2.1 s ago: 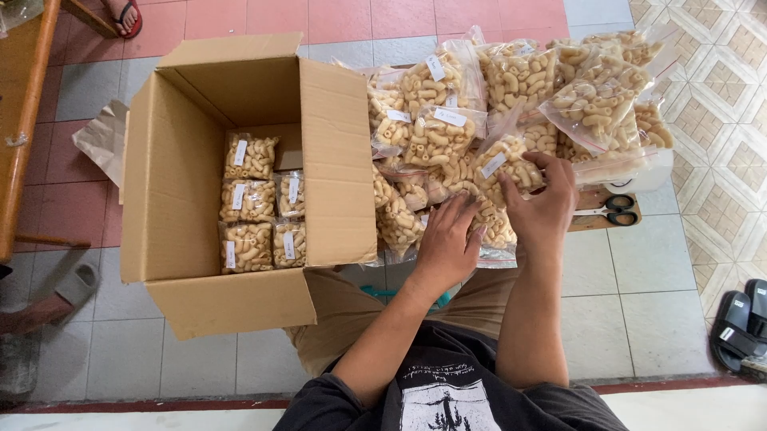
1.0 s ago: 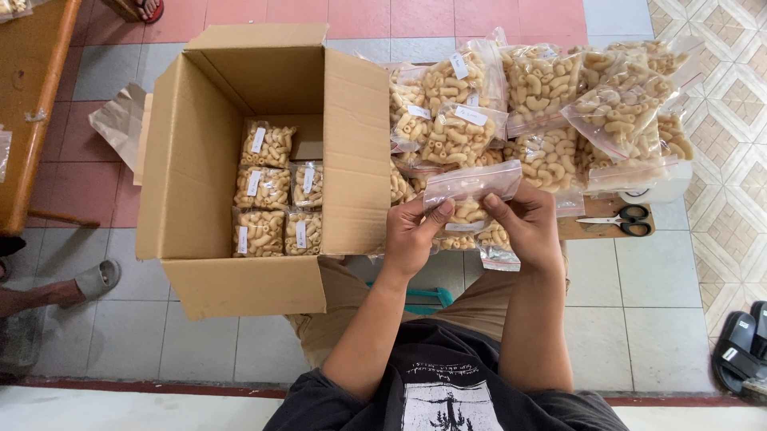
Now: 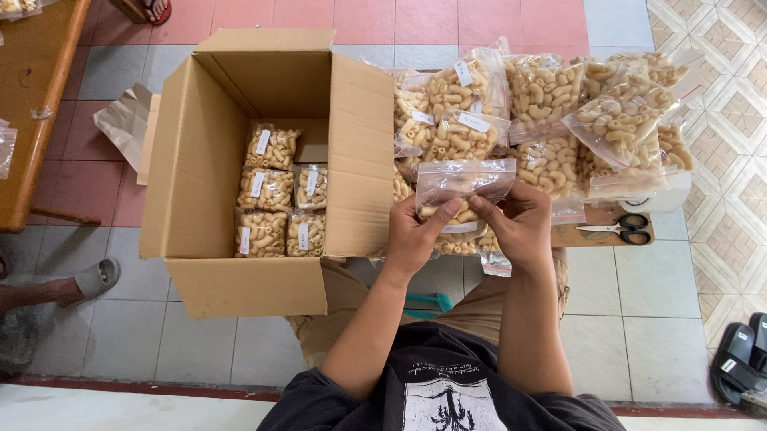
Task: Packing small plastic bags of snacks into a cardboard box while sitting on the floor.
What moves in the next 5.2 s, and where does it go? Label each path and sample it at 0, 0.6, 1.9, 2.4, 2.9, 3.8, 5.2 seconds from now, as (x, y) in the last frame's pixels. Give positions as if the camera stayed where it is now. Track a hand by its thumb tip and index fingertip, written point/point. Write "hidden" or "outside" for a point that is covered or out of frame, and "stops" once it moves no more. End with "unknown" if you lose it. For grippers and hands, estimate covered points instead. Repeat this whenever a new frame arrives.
clear zip bag of macaroni snacks with white label: (463, 199) (458, 196) (462, 198) (448, 213) (462, 204) (457, 155) (446, 175)
left hand: (457, 208)/(456, 200) (452, 204)/(450, 192) (455, 206)/(418, 165) (449, 202)/(428, 192) (456, 219)/(442, 188) (462, 165)/(440, 137) (445, 184)/(428, 164)
right hand: (469, 202)/(476, 192) (484, 183)/(491, 162) (469, 191)/(470, 176) (441, 237)/(455, 191) (460, 217)/(490, 170) (471, 136)/(476, 132) (461, 172)/(466, 159)

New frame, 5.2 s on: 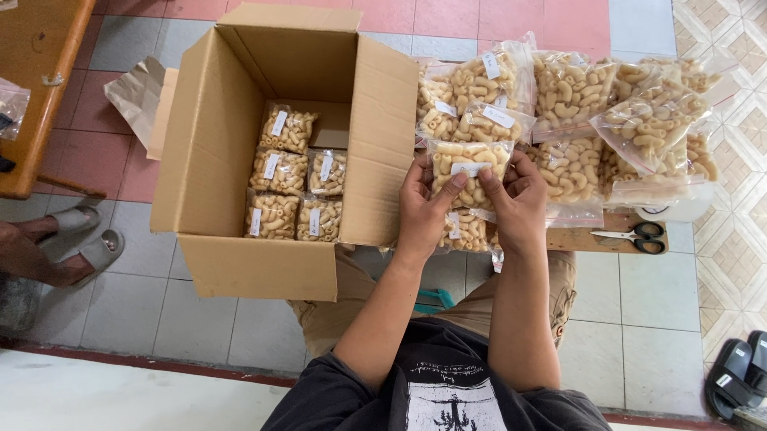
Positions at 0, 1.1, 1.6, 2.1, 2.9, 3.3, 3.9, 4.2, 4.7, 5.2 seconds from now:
clear zip bag of macaroni snacks with white label: (470, 171) (467, 171) (466, 173) (469, 178) (469, 185) (472, 185) (467, 177) (464, 173) (408, 158) (259, 98)
left hand: (469, 180)/(452, 158) (467, 183)/(453, 159) (448, 176)/(442, 161) (458, 181)/(451, 163) (447, 174)/(450, 168) (449, 177)/(452, 168) (459, 183)/(445, 162) (463, 185)/(446, 159) (404, 173)/(377, 143) (234, 149)/(205, 125)
right hand: (486, 169)/(491, 155) (480, 167)/(486, 158) (496, 160)/(486, 159) (483, 172)/(495, 150) (495, 165)/(493, 163) (501, 162)/(495, 161) (485, 173)/(489, 157) (480, 170)/(487, 158) (433, 163)/(444, 144) (294, 92)/(296, 75)

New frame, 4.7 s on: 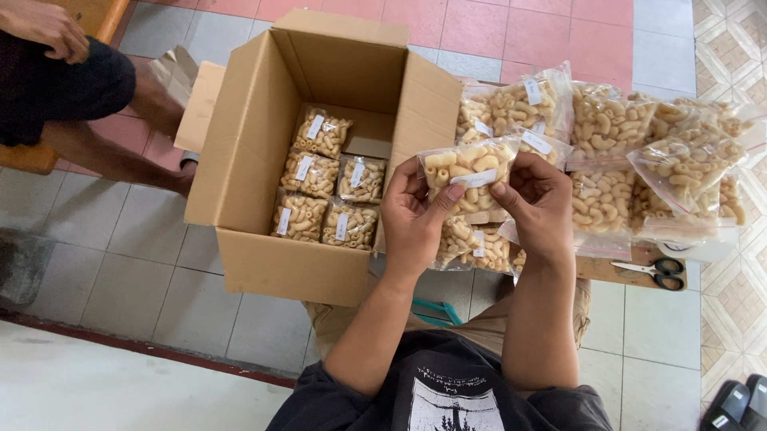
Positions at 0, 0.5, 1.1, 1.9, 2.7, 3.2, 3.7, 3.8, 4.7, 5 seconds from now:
clear zip bag of macaroni snacks with white label: (470, 177) (333, 101) (357, 130) (356, 134) (358, 137) (356, 138) (365, 143) stops
left hand: (467, 193)/(439, 159) (293, 148)/(265, 120) (323, 185)/(306, 162) (322, 181)/(305, 158) (321, 180)/(304, 159) (320, 182)/(302, 160) (314, 165)/(282, 130) (321, 161)/(282, 115) (566, 280)/(562, 252) (527, 296)/(549, 278)
right hand: (489, 185)/(500, 167) (361, 98)/(364, 82) (361, 115)/(371, 107) (352, 131)/(360, 110) (362, 135)/(364, 122) (358, 130)/(360, 115) (307, 115)/(305, 98) (311, 123)/(302, 106) (595, 233)/(604, 215) (592, 269)/(593, 263)

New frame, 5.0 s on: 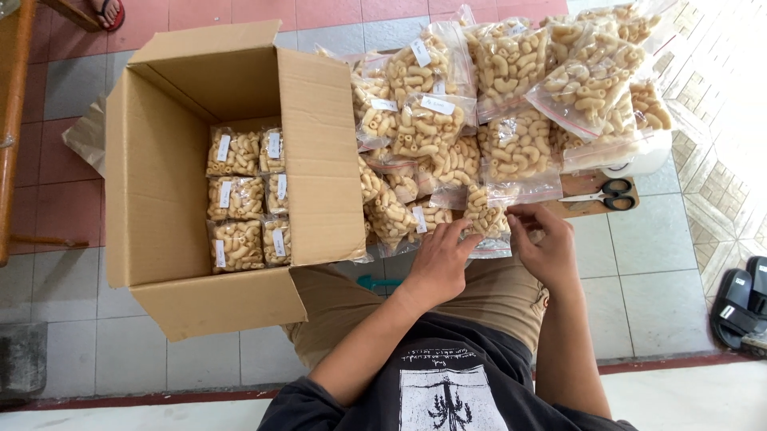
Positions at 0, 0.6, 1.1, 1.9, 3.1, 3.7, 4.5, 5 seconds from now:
clear zip bag of macaroni snacks with white label: (488, 218) (485, 216) (493, 230) (453, 201) (441, 214) (437, 214) (435, 229) (437, 223)
left hand: (461, 261)/(478, 238) (477, 242)/(480, 240) (478, 217)/(482, 217) (438, 206)/(434, 196) (418, 207)/(423, 213) (414, 211)/(419, 218) (412, 211)/(404, 209) (440, 239)/(421, 198)
right hand: (511, 219)/(510, 212) (496, 230)/(496, 221) (524, 259)/(500, 222) (479, 194)/(470, 193) (454, 207)/(459, 193) (456, 203)/(493, 163) (431, 248)/(440, 200) (448, 234)/(464, 186)

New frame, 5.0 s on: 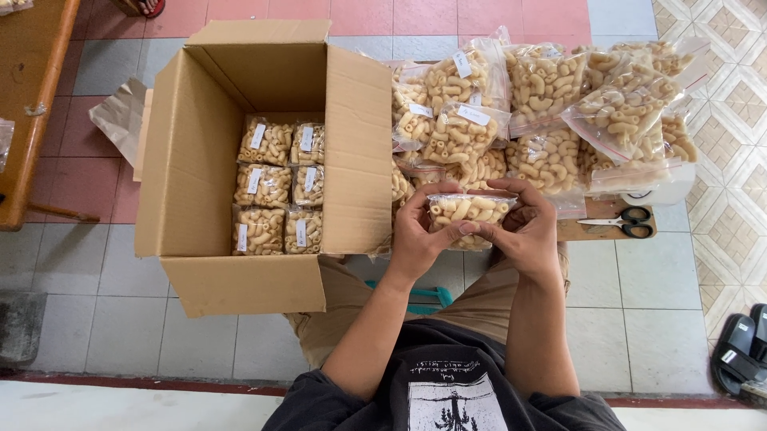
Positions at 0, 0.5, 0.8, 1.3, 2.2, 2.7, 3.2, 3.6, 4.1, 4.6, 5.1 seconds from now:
left hand: (473, 230)/(456, 190) (470, 221)/(451, 186) (484, 230)/(463, 186) (486, 230)/(467, 195) (474, 223)/(454, 188) (478, 228)/(458, 191) (471, 217)/(450, 182) (456, 211)/(449, 190) (455, 210)/(447, 185) (457, 208)/(448, 184) (451, 203)/(439, 177)
right hand: (478, 229)/(498, 185) (489, 190)/(483, 177) (512, 186)/(505, 179) (504, 185)/(498, 212) (507, 198)/(491, 187) (500, 194)/(503, 190) (496, 195)/(493, 182) (499, 189)/(492, 182) (499, 190)/(494, 180) (480, 198)/(489, 179) (481, 199)/(488, 184)

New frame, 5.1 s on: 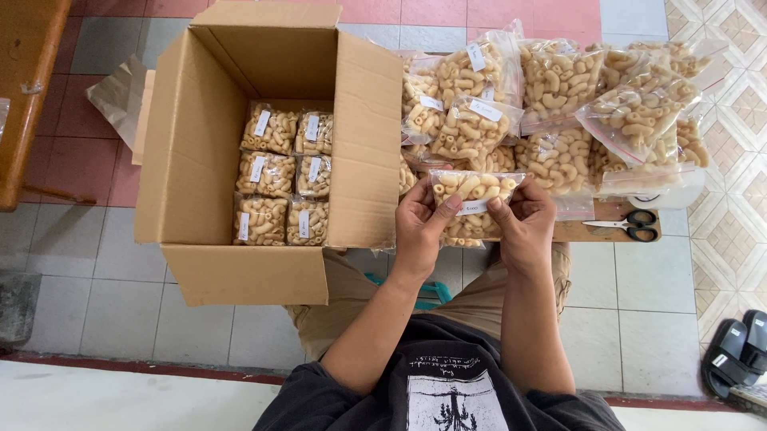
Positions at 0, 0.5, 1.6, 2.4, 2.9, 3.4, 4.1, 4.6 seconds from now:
clear zip bag of macaroni snacks with white label: (473, 202) (468, 201) (263, 179) (213, 196) (203, 188) (206, 189) (189, 202) (160, 208)
left hand: (462, 200)/(449, 172) (469, 203)/(452, 176) (262, 192)/(212, 149) (194, 205)/(198, 188) (197, 210)/(201, 203) (204, 210)/(206, 209) (186, 200)/(196, 182) (251, 172)/(211, 128)
right hand: (490, 197)/(498, 182) (492, 190)/(496, 174) (304, 176)/(310, 132) (229, 183)/(230, 174) (235, 188)/(230, 166) (239, 185)/(227, 176) (219, 170)/(204, 160) (230, 142)/(212, 117)

